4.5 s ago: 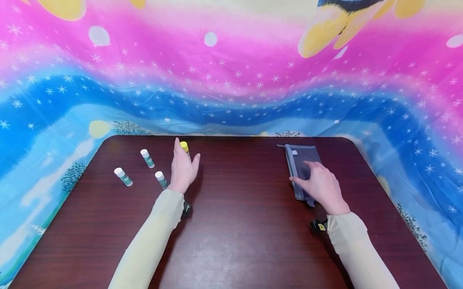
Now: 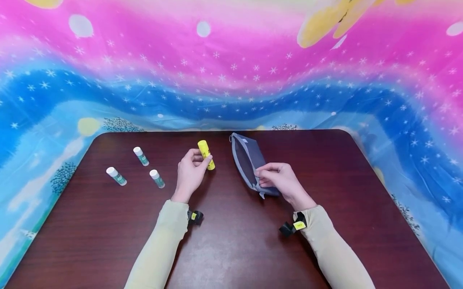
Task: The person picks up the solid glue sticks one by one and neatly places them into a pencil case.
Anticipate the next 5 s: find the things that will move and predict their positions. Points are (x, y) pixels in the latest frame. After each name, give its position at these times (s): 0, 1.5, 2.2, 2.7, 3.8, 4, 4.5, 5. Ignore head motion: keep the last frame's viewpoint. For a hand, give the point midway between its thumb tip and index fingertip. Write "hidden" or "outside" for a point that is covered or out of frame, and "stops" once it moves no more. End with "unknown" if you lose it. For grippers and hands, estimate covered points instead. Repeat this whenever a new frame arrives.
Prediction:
yellow glue stick: (207, 156) (220, 157) (226, 160) (256, 157) stops
left hand: (210, 154) (222, 155) (228, 157) (228, 156) (221, 148) (219, 147) (212, 144) (204, 143)
right hand: (259, 172) (249, 179) stops

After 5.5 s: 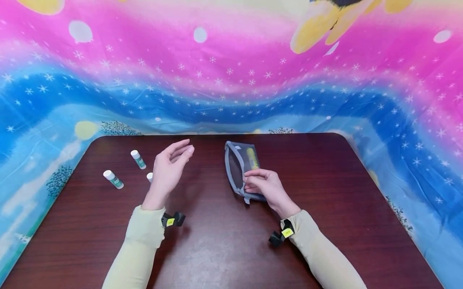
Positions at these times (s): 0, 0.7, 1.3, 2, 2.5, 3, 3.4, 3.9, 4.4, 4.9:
left hand: (193, 144) (180, 142) (163, 141) (154, 149) (157, 159) (157, 168) (158, 173) (159, 181) (158, 182) (156, 178)

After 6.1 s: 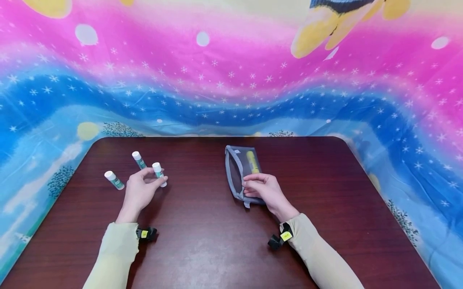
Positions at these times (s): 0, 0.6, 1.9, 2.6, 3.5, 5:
green and white glue stick: (160, 174) (171, 172) (188, 169) (196, 168) (205, 166) (218, 167)
left hand: (165, 174) (176, 171) (194, 168) (198, 167) (208, 167) (220, 167)

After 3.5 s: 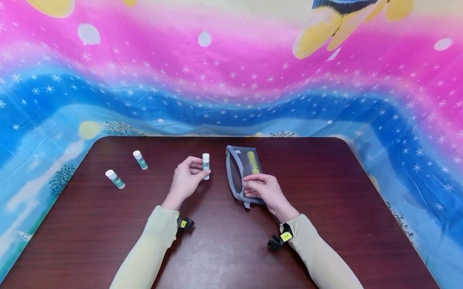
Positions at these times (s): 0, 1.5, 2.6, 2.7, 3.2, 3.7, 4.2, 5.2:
green and white glue stick: (206, 166) (219, 168) (226, 168) (226, 167) (229, 166) (248, 166) stops
left hand: (209, 167) (221, 167) (227, 166) (228, 166) (230, 165) (230, 165) (223, 160) (202, 152)

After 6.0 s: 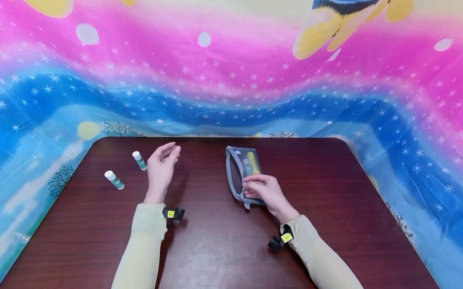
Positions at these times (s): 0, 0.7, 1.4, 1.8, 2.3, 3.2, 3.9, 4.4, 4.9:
left hand: (178, 144) (154, 139) (136, 138) (137, 142) (136, 146) (140, 157) (142, 161) (143, 159) (145, 157)

